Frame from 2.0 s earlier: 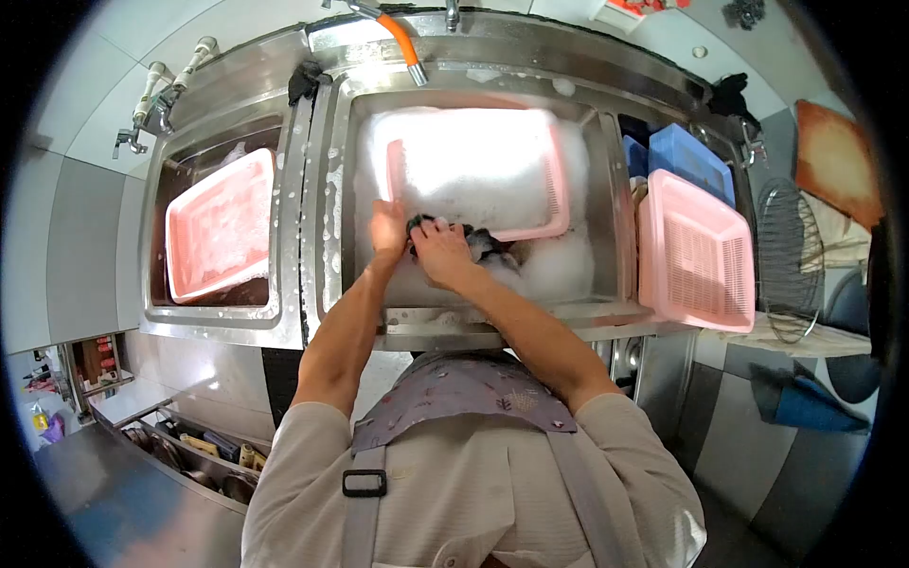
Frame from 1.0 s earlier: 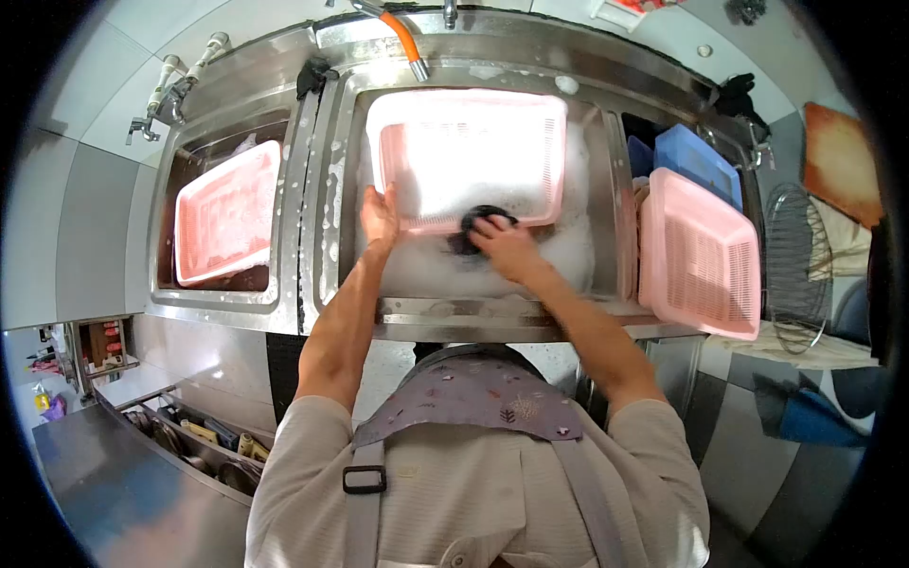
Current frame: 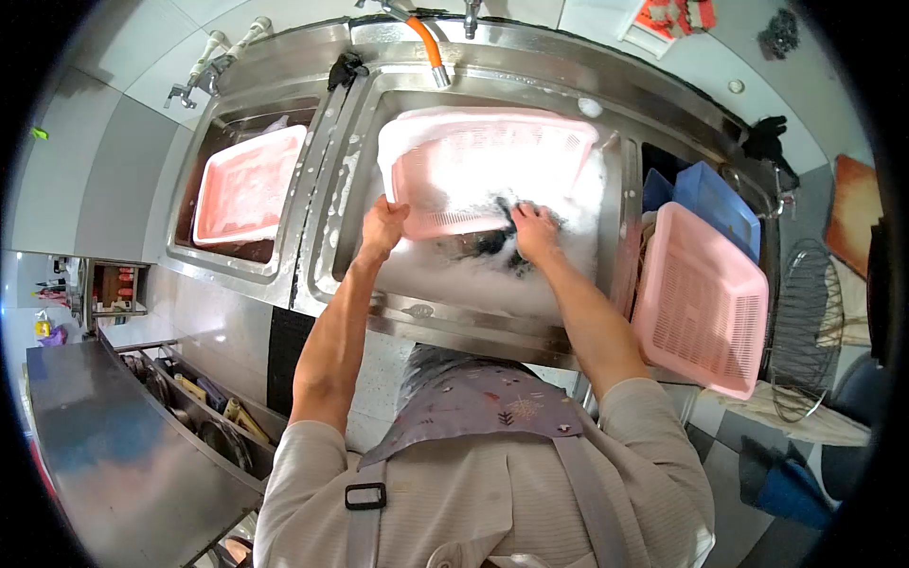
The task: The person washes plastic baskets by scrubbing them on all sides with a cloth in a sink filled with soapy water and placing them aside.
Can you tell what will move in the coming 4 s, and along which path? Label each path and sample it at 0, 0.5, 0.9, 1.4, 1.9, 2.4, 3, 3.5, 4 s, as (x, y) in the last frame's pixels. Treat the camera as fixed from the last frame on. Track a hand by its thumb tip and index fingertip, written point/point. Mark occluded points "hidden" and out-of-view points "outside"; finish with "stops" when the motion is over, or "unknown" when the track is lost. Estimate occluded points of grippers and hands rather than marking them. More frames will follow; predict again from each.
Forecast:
pink plastic basket: (486, 173) (499, 174) (492, 180) (481, 178) (491, 178) (485, 182) (490, 202) (493, 211) (486, 207)
dark cleaning cloth: (504, 231) (441, 242) (507, 226) (503, 237) (491, 242) (519, 237) (456, 176) (434, 149) (524, 187)
right hand: (519, 231)/(509, 212) (458, 247)/(449, 232) (479, 234)/(475, 226) (520, 247)/(502, 218) (454, 252)/(451, 238) (533, 251)/(516, 224) (470, 151)/(455, 130) (451, 149)/(436, 127) (520, 218)/(524, 188)

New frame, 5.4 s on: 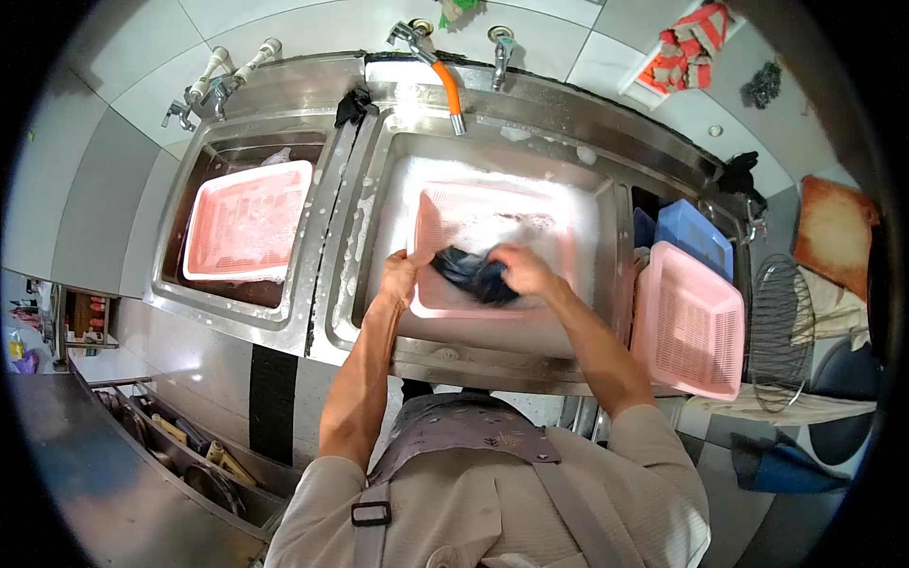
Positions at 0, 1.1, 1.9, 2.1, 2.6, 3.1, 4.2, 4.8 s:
pink plastic basket: (493, 248) (487, 255) (479, 255) (475, 255) (477, 247) (472, 205) (448, 212) (443, 188)
dark cleaning cloth: (474, 274) (510, 248) (535, 193) (547, 208) (572, 291) (553, 237) (517, 248) (497, 226)
left hand: (424, 249)/(424, 251) (417, 262)/(421, 259) (405, 267)/(401, 263) (397, 265)/(393, 263) (399, 253)/(391, 255) (512, 195)/(524, 220) (420, 198)/(430, 190) (431, 167)/(444, 162)
right hand: (499, 278)/(493, 263) (510, 266)/(516, 250) (550, 203)/(544, 185) (558, 229)/(561, 217) (564, 284)/(564, 291) (534, 247)/(548, 244) (515, 244)/(518, 238) (474, 259)/(492, 235)

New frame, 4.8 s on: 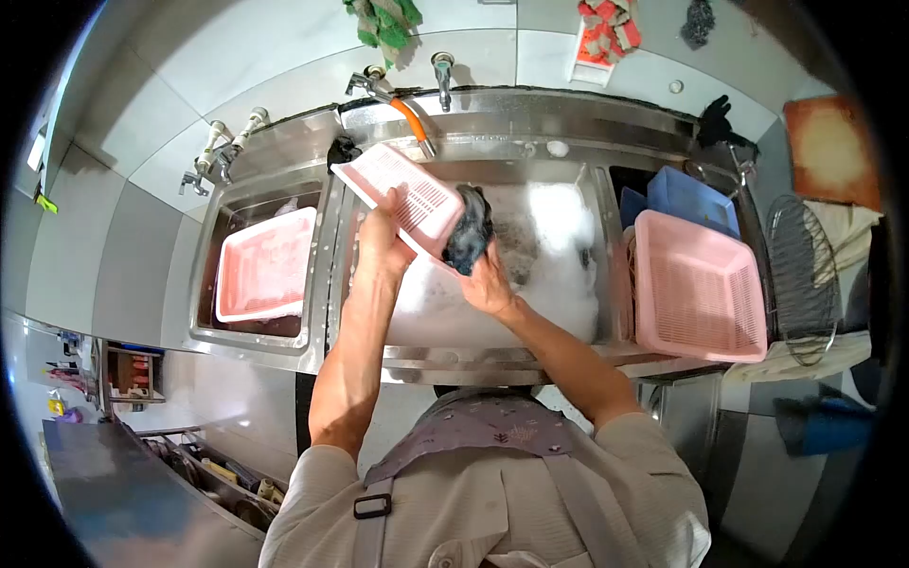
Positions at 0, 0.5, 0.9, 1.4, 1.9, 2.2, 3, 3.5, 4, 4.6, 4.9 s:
pink plastic basket: (409, 206) (427, 234) (417, 248) (423, 258) (415, 244) (427, 245) (438, 257) (444, 254) (426, 237) (411, 218) (407, 255)
dark cleaning cloth: (469, 230) (520, 254) (431, 223) (522, 253) (477, 217) (475, 203) (468, 188) (480, 198) (509, 265) stops
left hand: (394, 190)/(406, 184) (380, 230)/(390, 223) (378, 247)/(389, 240) (363, 263)/(367, 254) (362, 229)/(365, 235) (375, 236)/(375, 242) (376, 250)/(375, 251) (390, 239)/(383, 243) (351, 229)/(363, 233) (300, 242)/(325, 241) (311, 275)/(334, 279)
right hand: (454, 265)/(466, 240) (524, 250)/(524, 251) (424, 245)/(432, 227) (542, 247)/(546, 238) (440, 199)/(437, 216) (429, 184)/(434, 196) (466, 183)/(452, 197) (479, 206)/(470, 206) (507, 226)/(489, 239) (511, 257)/(519, 221) (495, 275)/(494, 254)

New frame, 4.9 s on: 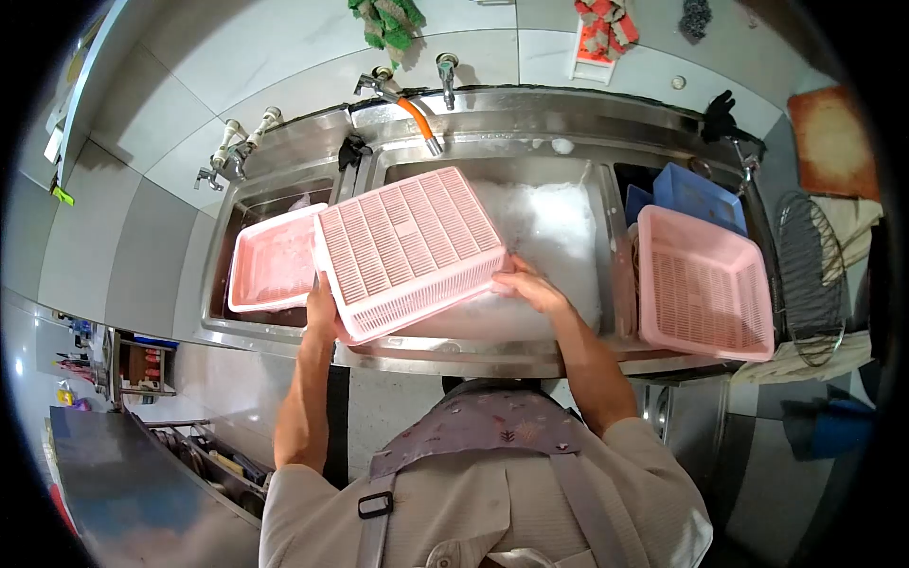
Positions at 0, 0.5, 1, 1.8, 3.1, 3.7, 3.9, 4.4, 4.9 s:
pink plastic basket: (412, 248) (411, 246) (410, 236) (426, 151) (340, 183) (275, 248) (267, 255) (264, 251) (279, 246)
left hand: (319, 266)/(342, 271) (317, 271)/(338, 272) (327, 264)/(340, 266) (310, 229)/(333, 243) (363, 274)/(364, 263) (271, 286)/(286, 289) (271, 285)/(285, 295) (286, 266)/(282, 279) (481, 276)/(469, 277)
right hand: (498, 268)/(498, 249) (489, 261)/(492, 252) (506, 266)/(505, 239) (535, 213)/(533, 206) (499, 241)/(492, 241) (487, 254)/(485, 253) (488, 264)/(487, 263) (506, 271)/(509, 269) (614, 264)/(617, 251)

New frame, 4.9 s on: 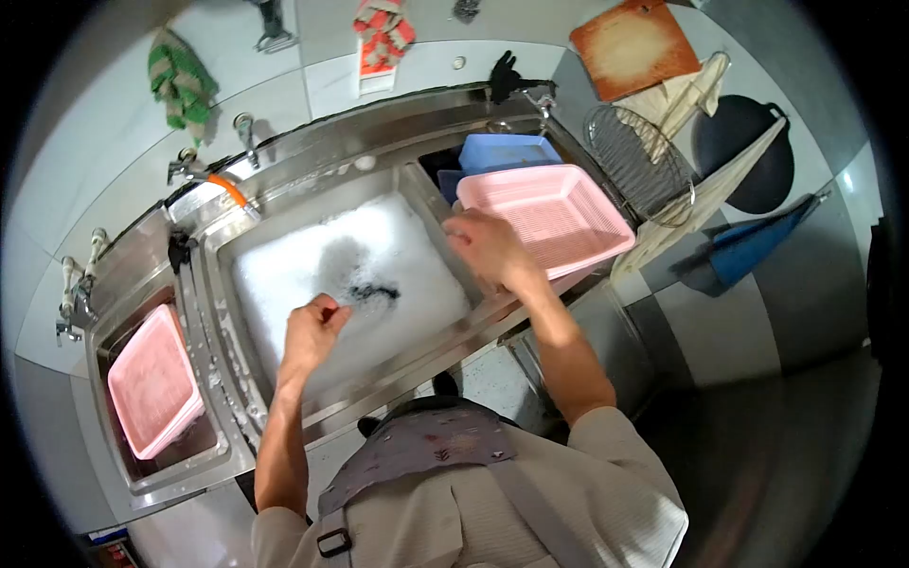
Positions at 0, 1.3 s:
pink plastic basket: (550, 217) (554, 194)
left hand: (344, 309)/(334, 316) (500, 236)/(490, 259)
right hand: (455, 238)/(452, 227) (631, 161)/(638, 161)

